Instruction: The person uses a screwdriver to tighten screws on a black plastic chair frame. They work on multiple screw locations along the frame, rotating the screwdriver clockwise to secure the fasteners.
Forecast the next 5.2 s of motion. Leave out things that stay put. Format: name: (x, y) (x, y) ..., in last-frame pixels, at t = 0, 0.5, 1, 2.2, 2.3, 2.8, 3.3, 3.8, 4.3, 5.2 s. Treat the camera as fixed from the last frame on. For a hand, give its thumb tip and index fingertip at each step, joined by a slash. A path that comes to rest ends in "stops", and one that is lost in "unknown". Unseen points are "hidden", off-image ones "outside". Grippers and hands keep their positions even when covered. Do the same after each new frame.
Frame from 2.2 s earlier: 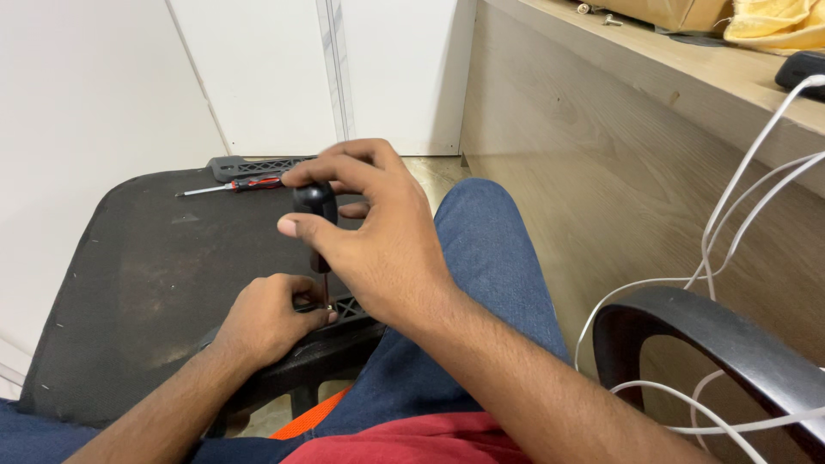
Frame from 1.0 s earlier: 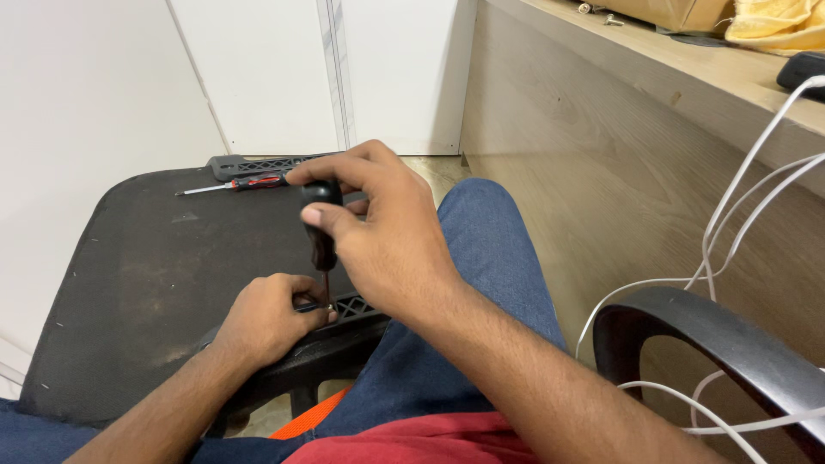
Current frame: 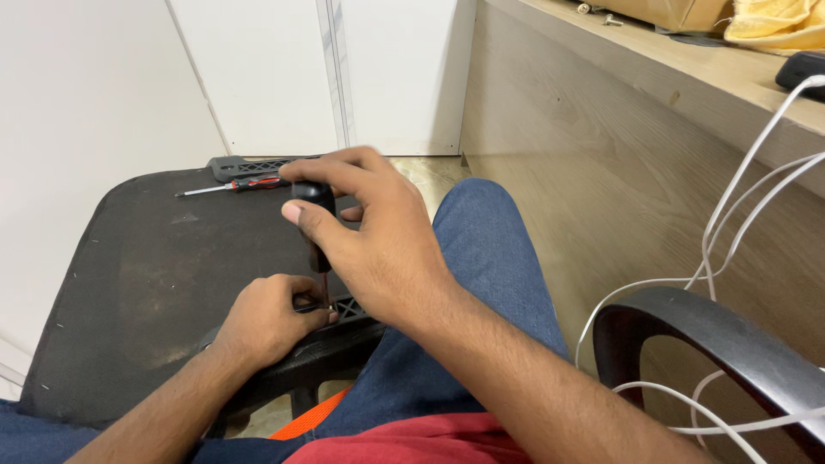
black-handled screwdriver: (317, 242) (313, 238) (313, 239) (312, 240) (315, 240) (320, 240) (317, 242) (329, 237) (354, 215) (355, 228)
right hand: (296, 209)/(285, 178) (294, 215)/(286, 175) (311, 212)/(278, 178) (287, 226)/(278, 180) (285, 235)/(287, 187) (302, 220)/(292, 182) (291, 221)/(282, 181) (323, 213)/(313, 176) (354, 196)/(353, 142) (350, 208)/(357, 156)

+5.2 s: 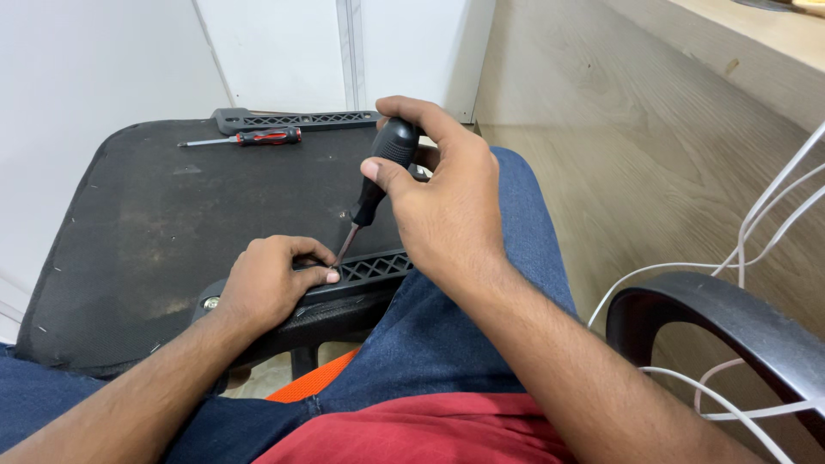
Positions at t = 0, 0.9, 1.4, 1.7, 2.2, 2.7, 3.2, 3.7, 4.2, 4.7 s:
black-handled screwdriver: (375, 187) (342, 181) (334, 178) (340, 185) (331, 190) (331, 183) (331, 181) (325, 189) (320, 185) (333, 182)
left hand: (334, 277)/(331, 266) (337, 276)/(331, 269) (338, 277)/(332, 268) (342, 275)/(334, 270) (341, 279)/(331, 275) (344, 281)/(327, 278) (343, 282)/(324, 281) (343, 278)/(331, 274) (337, 275)/(329, 274) (344, 281)/(324, 277)
right hand: (372, 165)/(382, 107) (318, 156)/(324, 88) (316, 159)/(304, 105) (309, 149)/(314, 108) (298, 152)/(304, 113) (321, 138)/(312, 97) (315, 141)/(313, 99) (296, 152)/(300, 117) (306, 141)/(294, 94) (324, 142)/(312, 91)

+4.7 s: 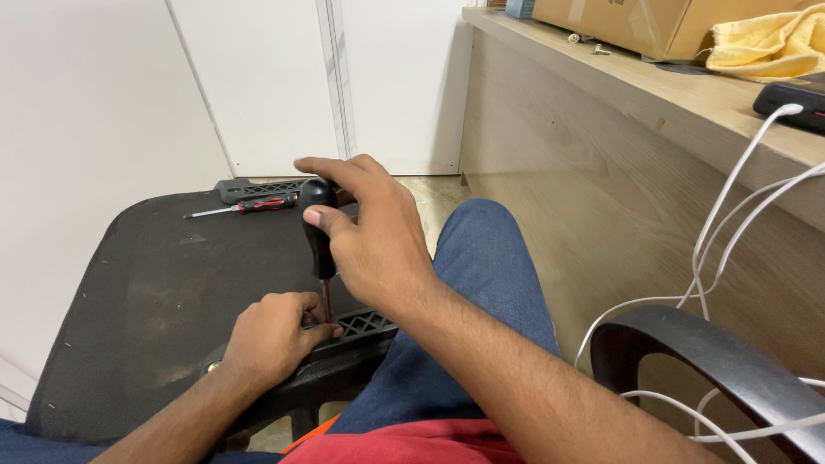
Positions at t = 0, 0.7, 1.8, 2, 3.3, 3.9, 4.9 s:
black-handled screwdriver: (321, 245) (321, 242) (311, 248) (314, 254) (309, 245) (315, 249) (297, 213)
silver screw: (331, 324) (331, 322) (334, 324) (334, 326) (334, 325) (333, 326) (328, 305)
left hand: (337, 333)/(318, 330) (339, 331)/(321, 325) (339, 334)/(324, 330) (337, 335)/(324, 332) (336, 333)/(324, 325) (335, 336)/(320, 329) (326, 311)/(318, 299)
right hand: (311, 211)/(300, 170) (313, 211)/(301, 162) (310, 210)/(287, 181) (293, 224)/(283, 197) (287, 221)/(277, 179) (283, 232)/(282, 208) (256, 200)/(261, 158)

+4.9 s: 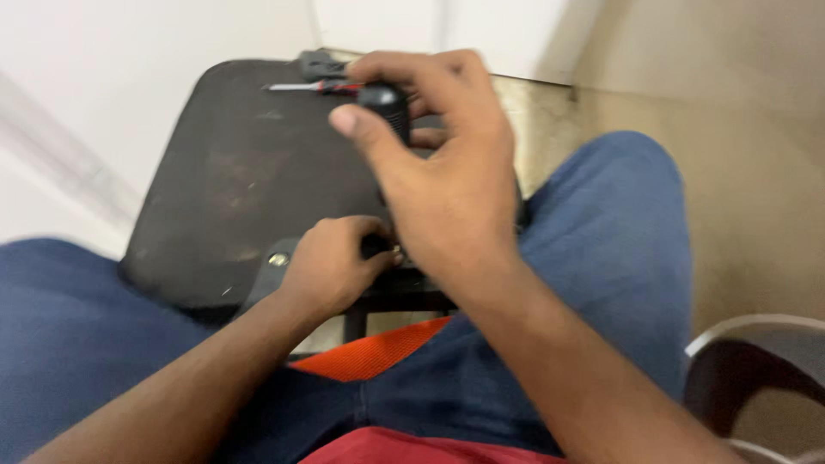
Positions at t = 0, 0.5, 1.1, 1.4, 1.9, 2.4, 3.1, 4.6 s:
black-handled screwdriver: (388, 144) (340, 144) (345, 178) (361, 195) (363, 193) (361, 198) (364, 189) (358, 189)
silver screw: (397, 253) (387, 263) (369, 282) (369, 286) (370, 275) (365, 280) stops
left hand: (395, 259)/(387, 245) (376, 283)/(371, 251) (370, 316)/(369, 271) (368, 319)/(368, 266) (368, 281)/(364, 274) (366, 287)/(357, 278) (361, 288)/(354, 278) (349, 283)/(346, 254)
right hand: (346, 123)/(357, 75) (296, 130)/(298, 87) (321, 155)/(309, 111) (338, 149)/(333, 107) (330, 155)/(341, 113) (331, 141)/(330, 107) (329, 149)/(339, 127) (350, 145)/(330, 94)

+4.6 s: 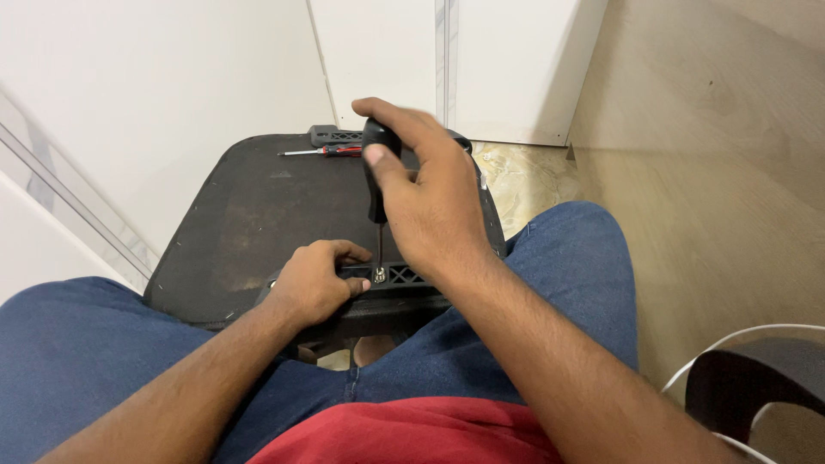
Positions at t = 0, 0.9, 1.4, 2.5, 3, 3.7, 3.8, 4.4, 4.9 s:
left hand: (367, 286)/(365, 258) (353, 307)/(342, 242) (359, 310)/(352, 256) (374, 307)/(366, 256) stops
right hand: (372, 150)/(356, 105) (353, 152)/(353, 118) (361, 159)/(354, 122) (385, 154)/(372, 100) (384, 150)/(364, 104) (348, 156)/(343, 113) (350, 166)/(344, 128) (377, 155)/(357, 102) (383, 161)/(377, 99)

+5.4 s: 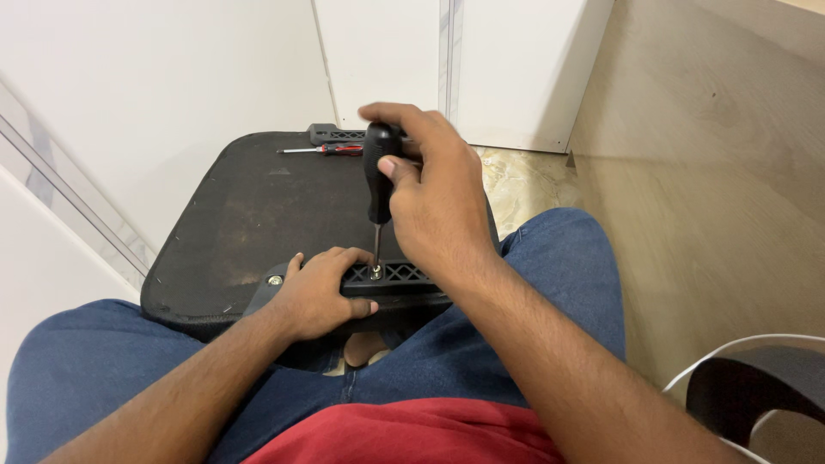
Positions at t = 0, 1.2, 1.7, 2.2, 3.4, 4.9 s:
right hand: (385, 161)/(363, 117) (352, 162)/(354, 123) (362, 158)/(359, 111) (377, 162)/(348, 121) (353, 148)/(358, 89) (372, 163)/(380, 113)

